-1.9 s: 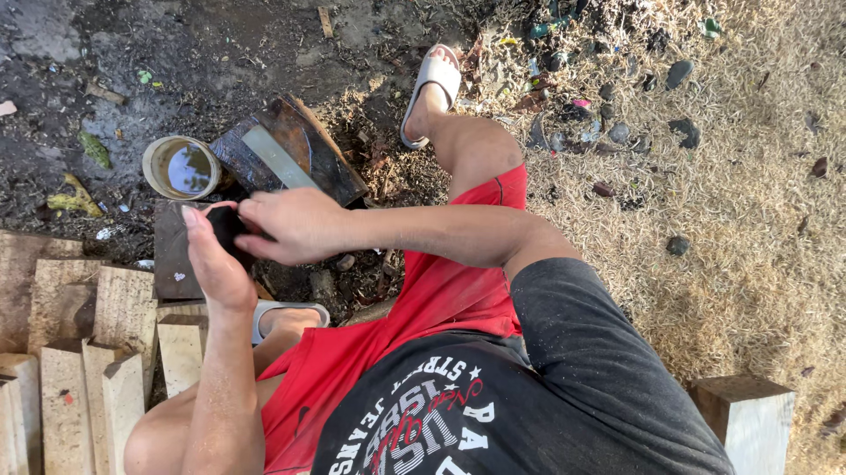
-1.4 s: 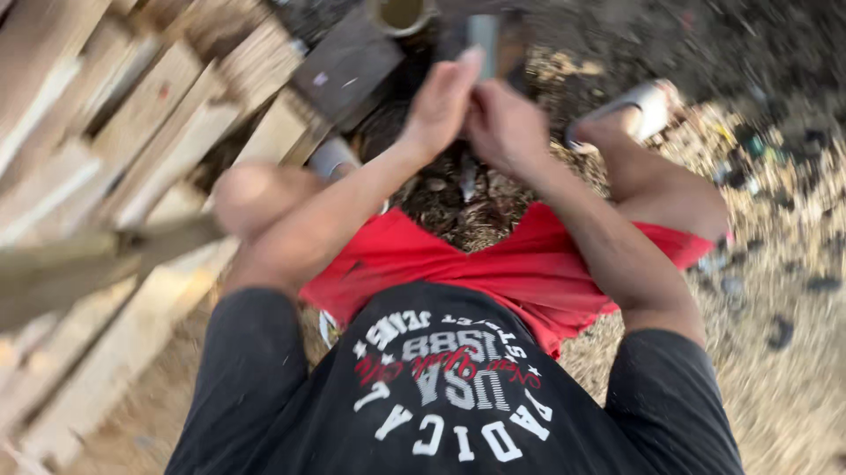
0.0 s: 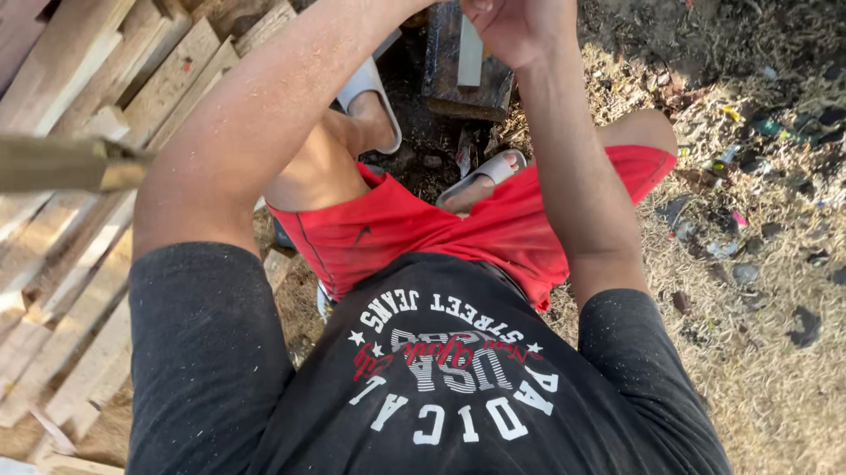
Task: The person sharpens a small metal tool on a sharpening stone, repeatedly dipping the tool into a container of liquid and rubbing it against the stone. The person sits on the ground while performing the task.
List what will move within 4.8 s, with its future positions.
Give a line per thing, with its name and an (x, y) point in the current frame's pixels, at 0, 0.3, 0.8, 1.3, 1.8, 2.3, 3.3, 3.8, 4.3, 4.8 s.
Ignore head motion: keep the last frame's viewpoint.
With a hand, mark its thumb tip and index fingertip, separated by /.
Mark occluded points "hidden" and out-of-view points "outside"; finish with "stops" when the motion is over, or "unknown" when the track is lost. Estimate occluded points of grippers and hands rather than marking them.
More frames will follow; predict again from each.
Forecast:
small black metal blade tool: hidden hidden outside (373, 16) (469, 17) (464, 30) (504, 13) (515, 43) (504, 22) (496, 56)

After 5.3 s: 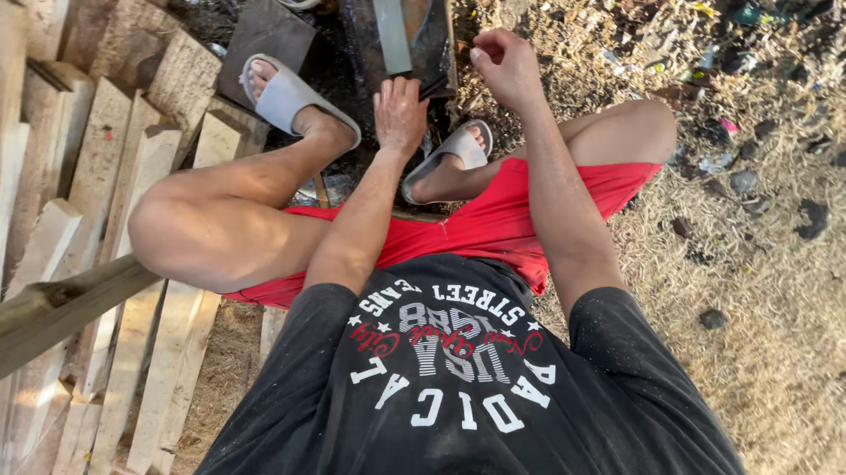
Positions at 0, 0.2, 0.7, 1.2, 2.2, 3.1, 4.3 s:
small black metal blade tool: (423, 88) (425, 75) (452, 54) (443, 52) outside hidden (395, 39)
left hand: (426, 96)/(416, 76) (429, 99)/(419, 81) (448, 84)/(434, 64) (432, 64)/(430, 65) (386, 25)/(381, 18) (373, 68)/(368, 35) (379, 60)/(386, 28)
right hand: (476, 54)/(479, 43) (473, 64)/(475, 58) (454, 67)/(452, 40) (456, 78)/(464, 57) (405, 22)/outside (410, 29)/(417, 3) (390, 57)/(402, 23)

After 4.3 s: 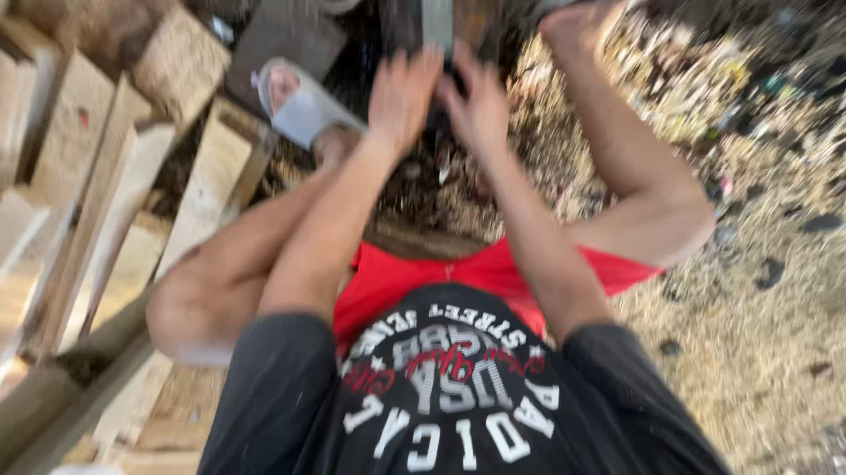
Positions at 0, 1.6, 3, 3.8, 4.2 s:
small black metal blade tool: (448, 69) (449, 132) (459, 117) (461, 95) (455, 85)
left hand: (426, 89)/(439, 55) (421, 47)/(429, 20) (442, 97)/(445, 71) (444, 66)/(448, 55) (445, 90)/(445, 84)
right hand: (439, 88)/(458, 53) (445, 117)/(452, 86) (453, 107)/(459, 71) (445, 81)/(453, 45) (449, 93)/(458, 57)

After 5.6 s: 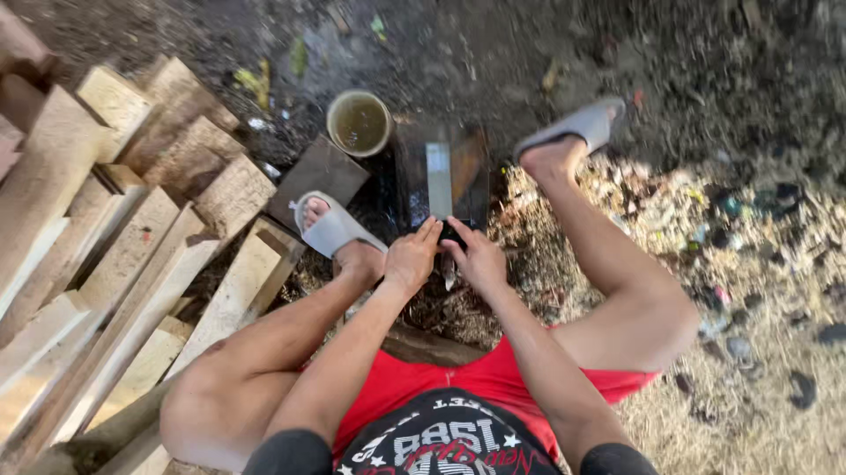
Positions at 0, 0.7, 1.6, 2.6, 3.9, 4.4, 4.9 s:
small black metal blade tool: (451, 231) (448, 221) (447, 130) (446, 157) (448, 205) (446, 187) (443, 145)
left hand: (423, 159)/(429, 131) (432, 183)/(437, 157) (431, 179)/(432, 171) (431, 185)/(432, 178) (428, 162)/(433, 149) (430, 170)/(434, 156) (429, 185)/(432, 184)
right hand: (439, 205)/(443, 173) (443, 197)/(448, 165) (446, 179)/(451, 154) (442, 181)/(446, 162) (442, 194)/(448, 164) (441, 178)/(448, 150) (443, 187)/(447, 172)

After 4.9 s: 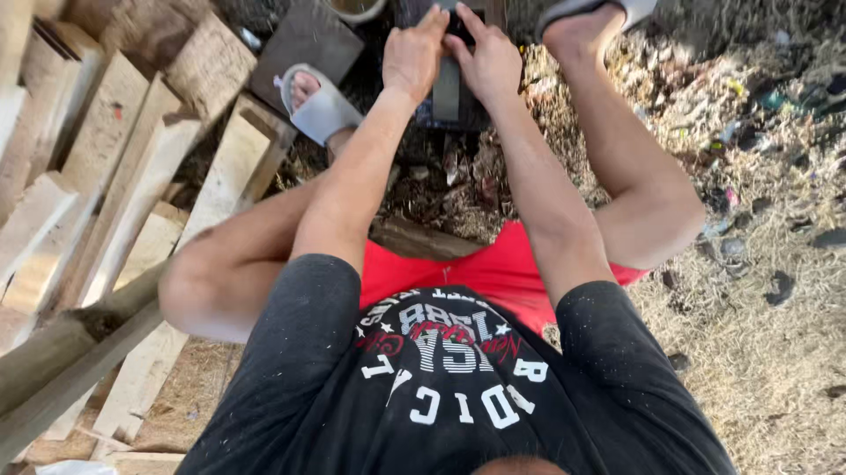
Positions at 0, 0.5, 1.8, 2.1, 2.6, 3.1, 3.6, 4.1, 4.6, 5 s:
small black metal blade tool: (456, 28) (458, 128) (460, 13) (455, 16) (451, 61) (454, 82) (454, 31) (455, 80) (442, 102) (437, 115)
left hand: (437, 81)/(440, 79) (440, 36)/(451, 15) (438, 73)/(441, 62) (440, 72)/(440, 56) (439, 75)/(441, 51) (440, 58)/(441, 32) (434, 54)/(440, 36) (430, 71)/(436, 38) (451, 93)/(432, 64) (439, 57)/(431, 21)
right hand: (453, 84)/(459, 65) (465, 57)/(466, 17) (454, 55)/(463, 27) (453, 65)/(462, 37) (452, 85)/(459, 52) (452, 79)/(457, 42) (450, 53)/(462, 24) (458, 73)/(466, 31) (457, 102)/(457, 80) (461, 28)/(464, 26)

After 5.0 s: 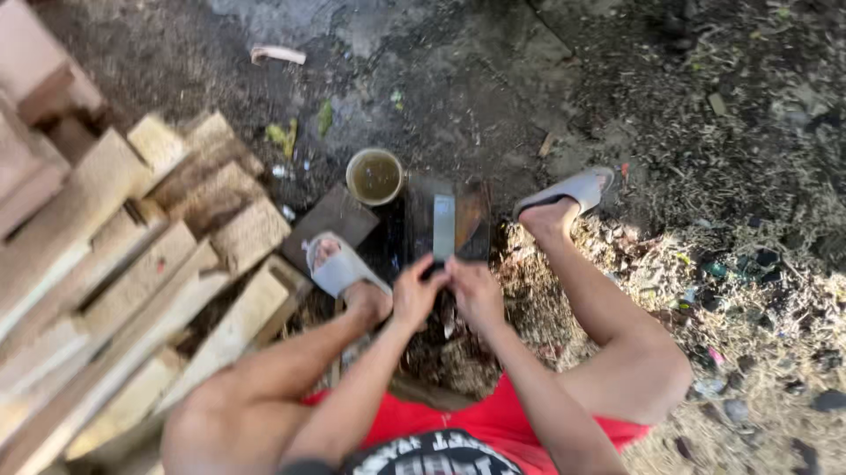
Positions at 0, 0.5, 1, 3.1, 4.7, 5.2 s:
small black metal blade tool: (435, 270) (434, 174) (439, 250) (435, 260) hidden hidden
left hand: (437, 227)/(431, 202) (438, 222)/(432, 197) (443, 218)/(440, 194) (425, 212)/(433, 199) (434, 227)/(436, 218) (439, 229)/(436, 220)
right hand: (455, 208)/(456, 207) (453, 223)/(451, 218) (456, 232)/(448, 223) (450, 233)/(442, 219) (453, 233)/(448, 229) (459, 232)/(457, 232)

